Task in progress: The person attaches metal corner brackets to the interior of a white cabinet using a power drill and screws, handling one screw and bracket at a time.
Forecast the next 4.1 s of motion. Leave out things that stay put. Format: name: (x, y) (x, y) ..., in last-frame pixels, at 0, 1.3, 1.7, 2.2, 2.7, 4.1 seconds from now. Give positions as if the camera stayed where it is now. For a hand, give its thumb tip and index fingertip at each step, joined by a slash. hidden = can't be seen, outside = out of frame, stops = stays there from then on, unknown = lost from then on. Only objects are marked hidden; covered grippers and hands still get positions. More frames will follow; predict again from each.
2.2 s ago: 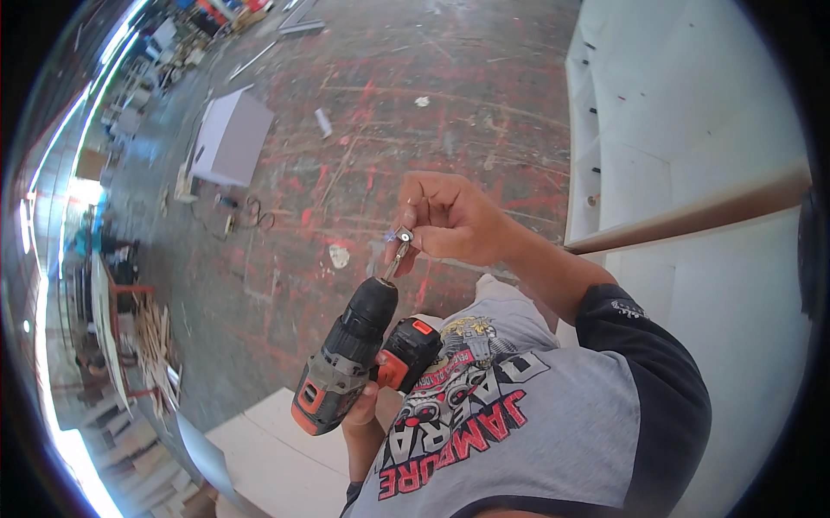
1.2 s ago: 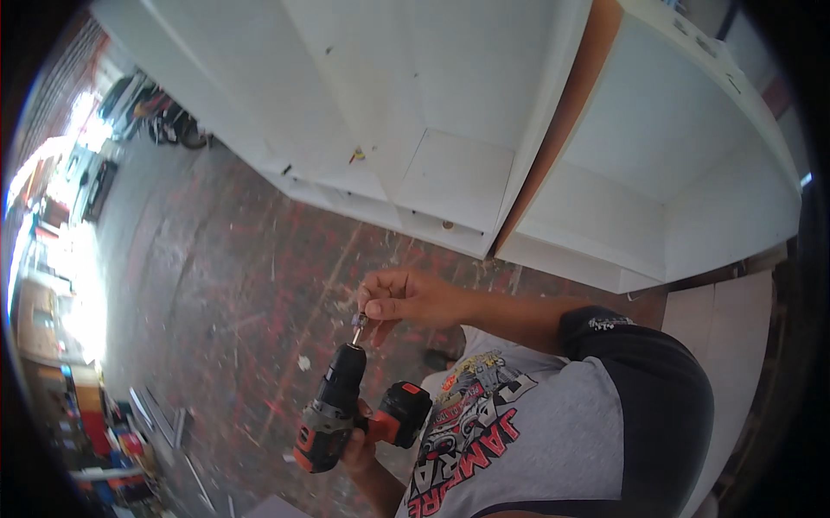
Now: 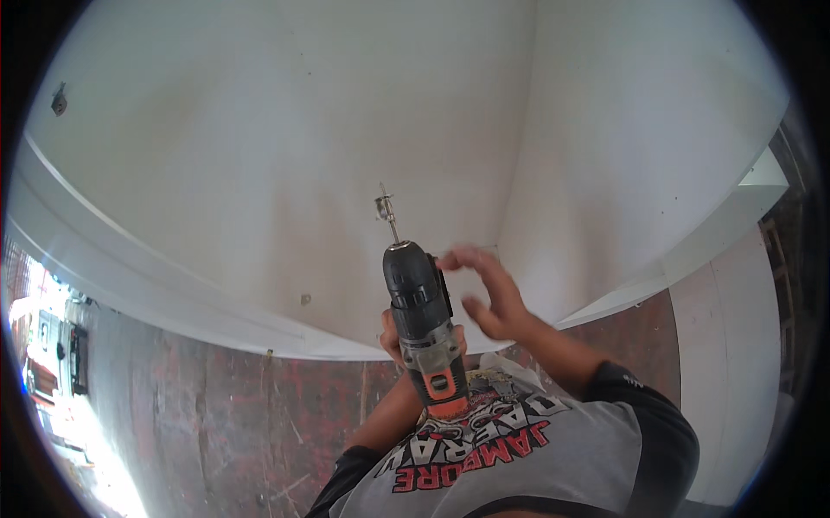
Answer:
orange and black cordless drill: (425, 330) (446, 161) stops
small metal corner bracket with screw: (384, 206) (360, 129) (364, 143) (368, 144) (371, 146) (372, 139)
left hand: (453, 323)/(424, 304) (345, 127)/(366, 113) (359, 145)/(366, 130) (366, 147)/(374, 133) (375, 151)/(383, 143) (364, 146)/(377, 140)
right hand: (457, 296)/(454, 245) (447, 206)/(432, 172) (447, 176)/(438, 171) (447, 177)/(441, 175) (445, 182)/(443, 178) (441, 184)/(436, 183)

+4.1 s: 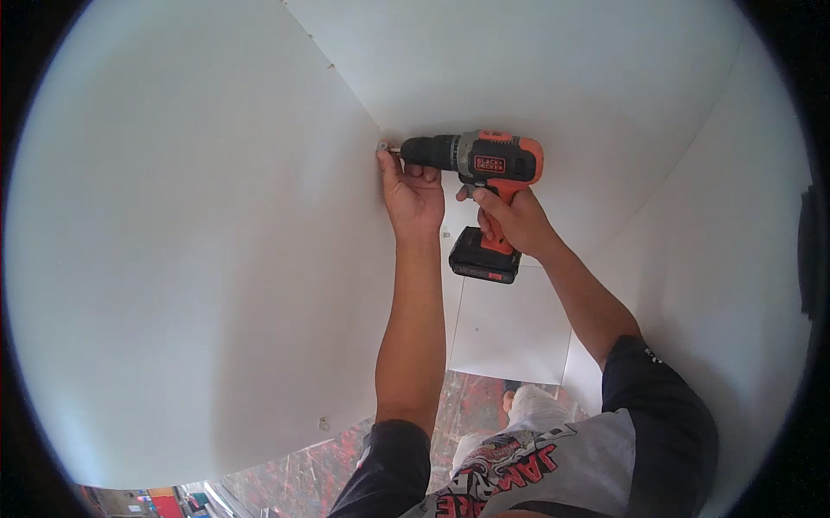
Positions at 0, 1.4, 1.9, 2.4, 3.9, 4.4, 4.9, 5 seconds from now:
orange and black cordless drill: (482, 162) (568, 407) hidden hidden hidden hidden hidden hidden
small metal corner bracket with screw: (384, 146) (337, 19) (337, 19) (337, 19) hidden hidden hidden hidden
clear plastic bag of hardware: hidden hidden hidden hidden hidden (789, 355) (769, 344) (763, 337)
left hand: (377, 153)/(392, 143) (492, 325)/(506, 318) (627, 328)/(635, 322) (666, 336)/(672, 336) unknown
right hand: (477, 194)/(470, 190) (553, 442)/(588, 413) unknown

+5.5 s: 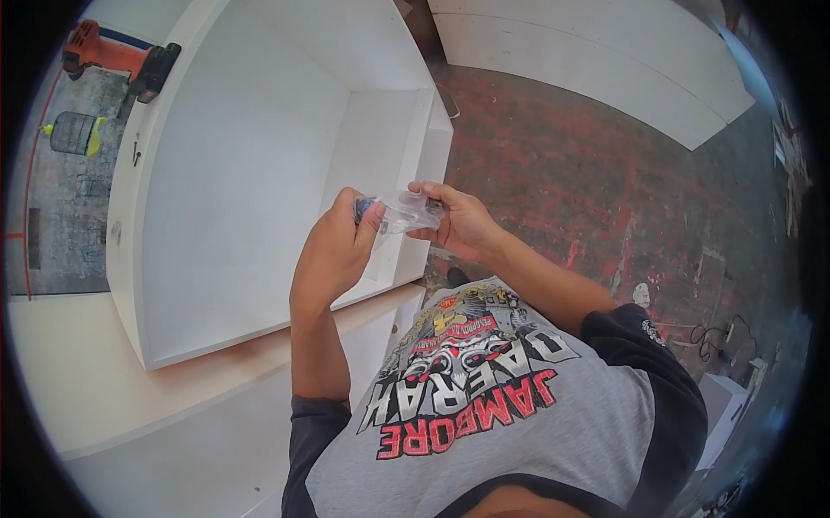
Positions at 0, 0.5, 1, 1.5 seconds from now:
clear plastic bag of hardware: (399, 212) (375, 217) (359, 231) (323, 234)
left hand: (378, 204)/(362, 221) (341, 208)/(339, 226) (322, 226)/(319, 238) (283, 247)/(293, 259)
right hand: (431, 184)/(409, 188) (414, 189)/(392, 200) (382, 200)/(370, 217) (357, 197)/(367, 225)

